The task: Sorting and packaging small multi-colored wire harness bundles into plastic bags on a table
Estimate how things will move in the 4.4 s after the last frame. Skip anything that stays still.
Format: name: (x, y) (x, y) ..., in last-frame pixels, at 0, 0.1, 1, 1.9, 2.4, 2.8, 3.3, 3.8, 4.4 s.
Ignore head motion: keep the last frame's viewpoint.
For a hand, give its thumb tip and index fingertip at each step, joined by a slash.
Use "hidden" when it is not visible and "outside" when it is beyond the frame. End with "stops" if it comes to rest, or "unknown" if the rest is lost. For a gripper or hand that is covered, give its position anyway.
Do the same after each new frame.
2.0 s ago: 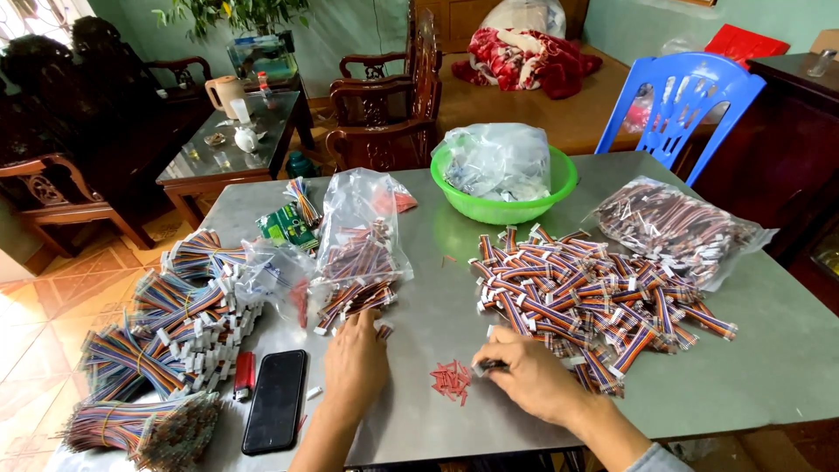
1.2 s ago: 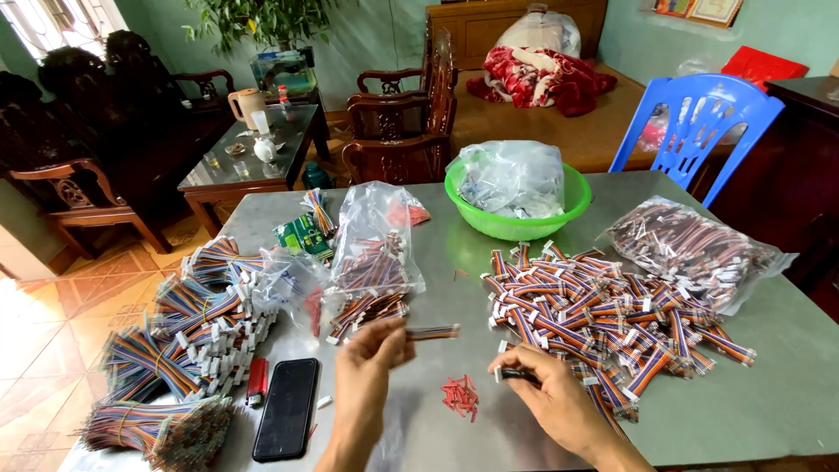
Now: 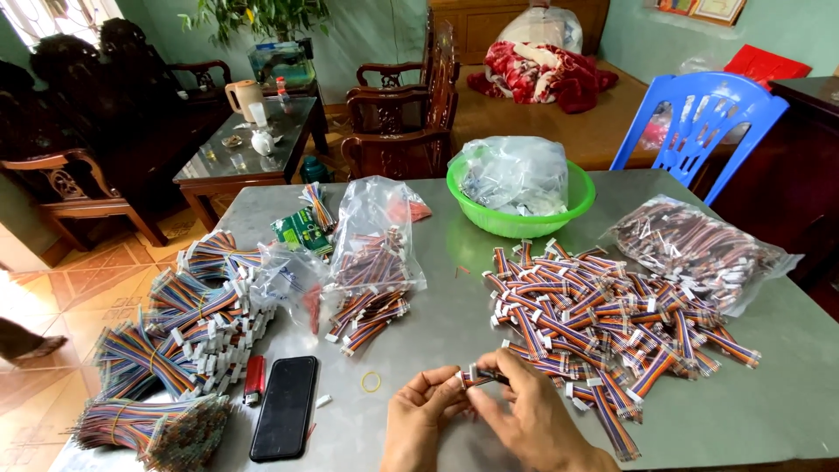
small black tool with white tip: (489, 375) (489, 378) (494, 388) (519, 389) (484, 379) (500, 376) (483, 397) (491, 380) (472, 382)
multicolored ribbon wire harness: hidden hidden hidden (400, 331) (409, 324) (450, 349) (466, 377) (472, 379) (462, 378)
left hand: (458, 379)/(459, 374) (456, 380)/(457, 371) (461, 380)/(461, 372) (385, 346)/(389, 333) (390, 340)/(400, 331) (428, 363)/(421, 356) (452, 378)/(452, 366) (460, 379)/(461, 372) (456, 379)/(456, 373)
right hand: (475, 392)/(476, 373) (483, 384)/(493, 392) (482, 398)/(483, 383) (513, 398)/(500, 394) (483, 387)/(474, 379) (497, 377)/(480, 374) (478, 382)/(463, 369) (484, 384)/(489, 393) (470, 383)/(481, 392)

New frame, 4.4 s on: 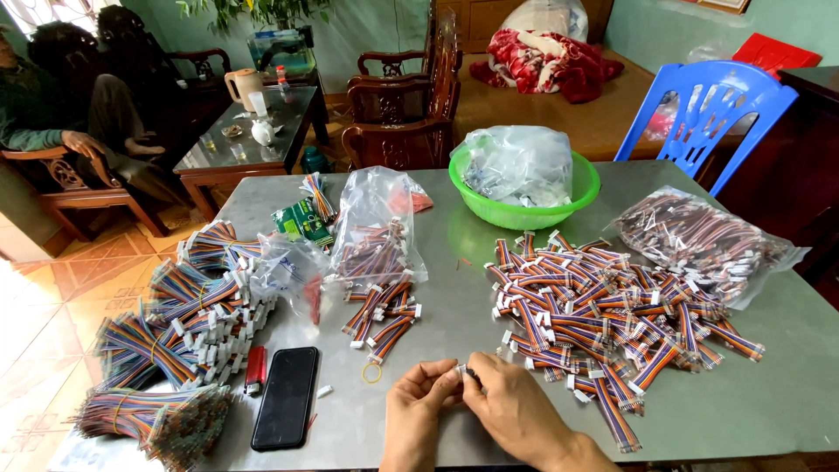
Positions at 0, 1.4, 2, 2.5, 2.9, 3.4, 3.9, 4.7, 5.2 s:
small black tool with white tip: (472, 376) (474, 374) (526, 374) (527, 382) (488, 407) (491, 381) (475, 382) (505, 351) (468, 366)
multicolored ribbon wire harness: hidden hidden (376, 308) (417, 319) (470, 380) (471, 378) (468, 378) hidden hidden
multicolored ribbon wire harness: hidden hidden (362, 350) (362, 350) (362, 350) (362, 350) (362, 350) (371, 350) (376, 333)
left hand: (456, 373)/(455, 367) (365, 322)/(370, 326) (363, 293)/(365, 291) (393, 318)/(396, 307) (457, 380)/(458, 369) (457, 376)/(459, 369) (463, 381)/(463, 371) (345, 368)/(356, 365) (353, 345)/(361, 333)
right hand: (469, 377)/(480, 386) (482, 382)/(481, 373) (521, 377)/(498, 357) (512, 373)/(505, 344) (474, 386)/(467, 373) (486, 385)/(491, 394) (478, 386)/(488, 395) (505, 361)/(492, 353) (477, 365)/(467, 368)

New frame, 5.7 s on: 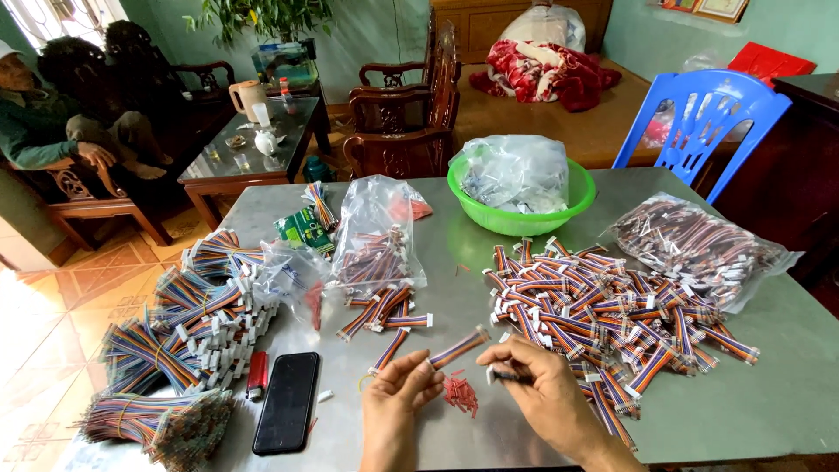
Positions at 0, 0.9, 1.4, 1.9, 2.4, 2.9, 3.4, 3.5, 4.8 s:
small black tool with white tip: (507, 376) (479, 382) (475, 386) (524, 332) (467, 370) (512, 365) (488, 403) (486, 399) (490, 377)
multicolored ribbon wire harness: (458, 349) (468, 380) (466, 380) hidden hidden hidden hidden hidden hidden
multicolored ribbon wire harness: hidden hidden hidden hidden hidden (455, 354) (472, 379) stops
left hand: (426, 367)/(426, 355) (454, 382)/(457, 373) (460, 385)/(460, 377) (457, 346)/(444, 309) (372, 304)/(384, 294) (425, 367)/(424, 357) (455, 380)/(456, 370) (457, 382)/(458, 371) (462, 374)/(464, 368)
right hand: (495, 374)/(479, 367) (465, 400)/(458, 376) (475, 388)/(484, 396) (516, 344)/(521, 324) (467, 376)/(463, 372) (503, 369)/(485, 356) (477, 383)/(471, 370) (473, 395)/(465, 375) (490, 384)/(493, 383)

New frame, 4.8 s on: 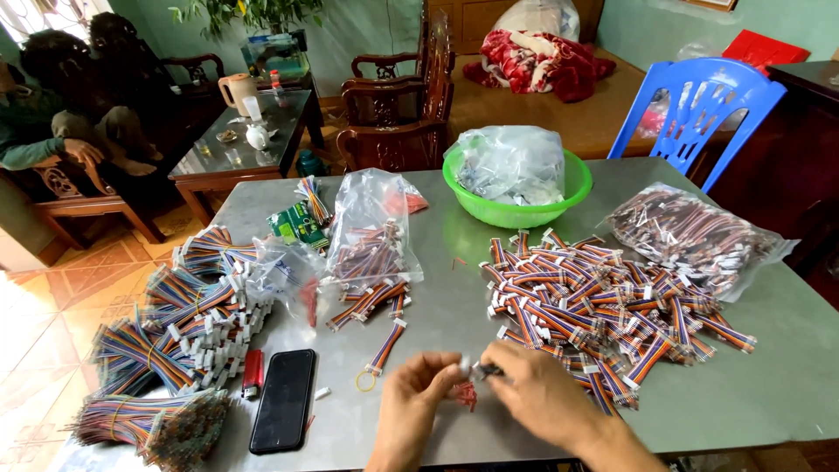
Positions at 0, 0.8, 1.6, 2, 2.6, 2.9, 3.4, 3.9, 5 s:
small black tool with white tip: (488, 371) (485, 356) (459, 392) (504, 363) (535, 361) (499, 384) (478, 397) (485, 383) (499, 343)
multicolored ribbon wire harness: (387, 347) (407, 317) (411, 327) (448, 360) (463, 341) (457, 369) (461, 378) (464, 376) hidden
left hand: (459, 369)/(461, 363) (410, 317)/(413, 316) (396, 350)/(390, 339) (423, 375)/(422, 379) (435, 354)/(437, 348) (437, 373)/(440, 357) (453, 379)/(460, 367) (454, 377)/(457, 368) (444, 346)/(438, 324)
right hand: (488, 377)/(491, 377) (475, 367)/(471, 353) (469, 392)/(463, 388) (497, 370)/(482, 366) (525, 366)/(508, 354) (484, 391)/(465, 365) (463, 393)/(451, 366) (479, 386)/(497, 400) (502, 356)/(505, 352)

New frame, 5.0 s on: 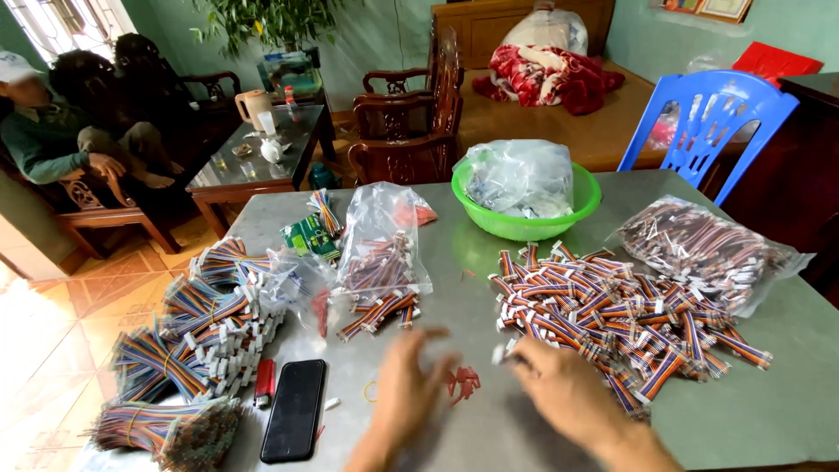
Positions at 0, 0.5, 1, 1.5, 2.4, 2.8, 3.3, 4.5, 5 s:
small black tool with white tip: (509, 355) (507, 401) (523, 391) (456, 397) (524, 404) (496, 414) (500, 395) (500, 370) (491, 378)
multicolored ribbon wire harness: hidden hidden hidden (409, 321) (462, 349) (479, 390) (479, 391) hidden hidden
left hand: (453, 358)/(447, 336) (400, 347)/(404, 331) (414, 345)/(409, 340) (415, 320)/(420, 315) (438, 373)/(436, 360) (466, 392)/(466, 376) (468, 390)/(469, 382) (474, 379)/(473, 367) (424, 328)/(418, 317)
right hand: (511, 368)/(515, 364) (495, 413)/(501, 399) (507, 401)/(516, 395) (460, 402)/(464, 398) (503, 403)/(492, 383) (489, 397)/(477, 382) (490, 402)/(492, 404) (499, 379)/(501, 377) (485, 389)/(478, 374)

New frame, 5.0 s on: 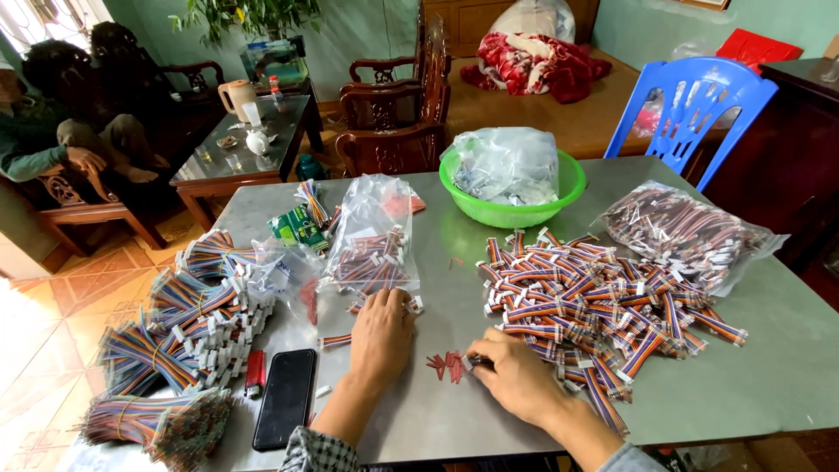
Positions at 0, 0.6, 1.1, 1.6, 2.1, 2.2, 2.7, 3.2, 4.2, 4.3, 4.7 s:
small black tool with white tip: (478, 361) (476, 369) (489, 368) (480, 384) (484, 371) (480, 376) (481, 371) (505, 343) (492, 374) (490, 380) (480, 384)
multicolored ribbon wire harness: hidden (398, 301) (454, 345) (460, 371) (464, 369) (466, 372) (468, 367) hidden hidden hidden hidden
multicolored ribbon wire harness: hidden hidden hidden hidden hidden hidden hidden hidden (438, 324) (457, 342) (460, 370)
left hand: (412, 314)/(406, 303) (383, 300)/(384, 281) (424, 360)/(424, 349) (450, 371)/(451, 360) (450, 368)/(452, 359) (453, 370)/(454, 361) (448, 368)/(450, 360) (363, 348)/(365, 342) (417, 347)/(415, 332) (428, 357)/(430, 339) (448, 370)/(450, 359)
right hand: (473, 371)/(466, 357) (461, 378)/(472, 375) (478, 371)/(463, 357) (468, 383)/(455, 363) (475, 374)/(485, 381) (475, 378)/(490, 386) (460, 392)/(468, 355) (501, 351)/(491, 347) (484, 378)/(465, 361) (478, 378)/(466, 364) (462, 380)/(454, 359)

